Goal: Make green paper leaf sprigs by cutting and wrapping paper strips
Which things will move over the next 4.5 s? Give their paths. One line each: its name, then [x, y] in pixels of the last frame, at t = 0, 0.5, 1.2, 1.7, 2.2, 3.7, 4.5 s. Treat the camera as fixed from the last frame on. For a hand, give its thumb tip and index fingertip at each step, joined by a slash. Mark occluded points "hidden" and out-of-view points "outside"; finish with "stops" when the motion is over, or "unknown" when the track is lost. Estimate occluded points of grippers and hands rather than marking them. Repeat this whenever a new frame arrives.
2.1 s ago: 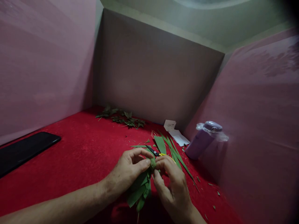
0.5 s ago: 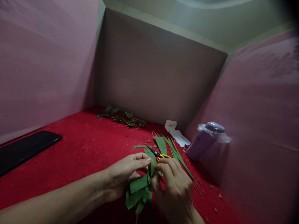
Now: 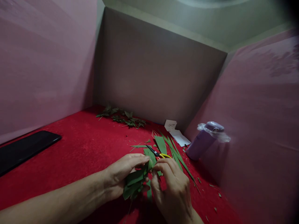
green leaf sprig: [139, 179] [138, 178] [144, 173] [141, 175] [142, 172] [140, 177] [140, 177]
left hand: [151, 158]/[149, 165] [151, 160]/[148, 168] [154, 172]/[155, 161] [153, 166]/[152, 160] [154, 170]/[152, 157] [154, 162]/[150, 164] [155, 162]/[152, 163]
right hand: [157, 172]/[153, 173] [157, 174]/[152, 175] [158, 172]/[155, 172] [157, 171]/[154, 170] [157, 171]/[155, 172] [156, 171]/[156, 179] [154, 170]/[152, 178]

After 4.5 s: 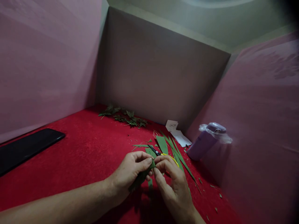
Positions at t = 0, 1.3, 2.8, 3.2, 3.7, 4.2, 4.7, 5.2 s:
green leaf sprig: [143, 175] [143, 176] [166, 179] [150, 164] [150, 163] [148, 173] [147, 176] [147, 178]
left hand: [158, 161]/[155, 162] [156, 160]/[153, 163] [155, 182]/[170, 179] [162, 167]/[159, 164] [160, 166]/[157, 160] [162, 169]/[158, 164] [163, 173]/[154, 171] [162, 172]/[152, 168]
right hand: [156, 169]/[155, 177] [159, 169]/[157, 178] [169, 179]/[165, 176] [165, 171]/[164, 174] [163, 168]/[161, 174] [163, 169]/[165, 176] [161, 171]/[163, 180] [160, 171]/[163, 179]

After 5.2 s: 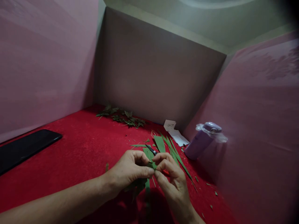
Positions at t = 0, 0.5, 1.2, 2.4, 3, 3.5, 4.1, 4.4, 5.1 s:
left hand: [158, 171]/[149, 168] [160, 169]/[151, 172] [157, 167]/[149, 169] [155, 164]/[151, 167] [158, 172]/[151, 170] [157, 165]/[154, 166] [157, 164]/[151, 167] [158, 167]/[150, 167] [155, 162]/[148, 167]

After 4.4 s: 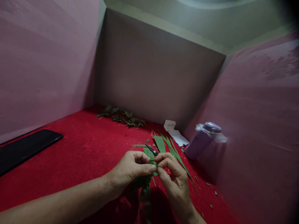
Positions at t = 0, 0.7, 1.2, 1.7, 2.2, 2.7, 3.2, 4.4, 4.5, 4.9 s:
green leaf sprig: [143, 179] [142, 176] [142, 179] [140, 179] [137, 169] [133, 159] [135, 167] stops
scissors with red and yellow handles: [156, 153] [156, 153] [156, 153] [156, 153] [158, 156] [165, 158] [167, 179] stops
left hand: [158, 167]/[151, 167] [155, 162]/[148, 166] [156, 165]/[148, 169] [155, 164]/[147, 168] [150, 154]/[145, 158] [145, 147]/[140, 152] [148, 153]/[143, 157] [148, 155]/[143, 158] stops
right hand: [159, 167]/[161, 176] [159, 166]/[161, 175] [157, 164]/[158, 170] [158, 165]/[158, 168] [167, 161]/[165, 160] [169, 169]/[167, 156] [173, 193]/[167, 171] [174, 190]/[166, 172] stops

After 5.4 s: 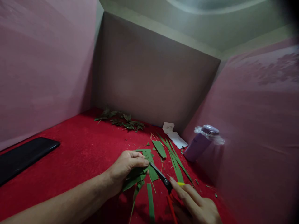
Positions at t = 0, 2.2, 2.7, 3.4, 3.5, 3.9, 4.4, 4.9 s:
green leaf sprig: [137, 175] [139, 170] [139, 167] [143, 174] [142, 173] [142, 176] [154, 169] [155, 171]
scissors with red and yellow handles: [169, 186] [173, 175] stops
left hand: [150, 162]/[147, 166] [151, 157]/[146, 158] [155, 159]/[150, 161] [153, 165]/[149, 166] [153, 168]/[148, 166] [153, 171]/[147, 169] [143, 166]/[154, 168] [144, 171]/[154, 172]
right hand: [178, 198]/[169, 180] [166, 221]/[150, 191] [169, 152]/[152, 164] [154, 164]/[156, 169] [154, 164]/[155, 169] [153, 166]/[154, 169] [160, 165]/[162, 151] [166, 166]/[168, 154]

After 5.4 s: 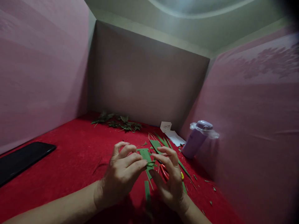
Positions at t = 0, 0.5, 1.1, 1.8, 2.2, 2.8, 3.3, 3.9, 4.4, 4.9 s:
green leaf sprig: [148, 166] [142, 168] [140, 165] [139, 176] [138, 177] stops
left hand: [143, 163]/[149, 164] [148, 171]/[149, 168] [148, 167]/[147, 167] [151, 164]/[146, 170] [149, 164]/[149, 169] [149, 163]/[147, 168] [149, 164]/[147, 168] [148, 163]/[148, 167] [148, 163]/[147, 169] [148, 160]/[146, 165]
right hand: [154, 169]/[153, 157] [154, 167]/[153, 168] [153, 167]/[150, 168] [152, 167]/[152, 171] [153, 168]/[152, 174] [152, 168]/[150, 173] [150, 167]/[150, 173] [151, 167]/[152, 174] [150, 167]/[150, 174] [151, 166]/[149, 171]

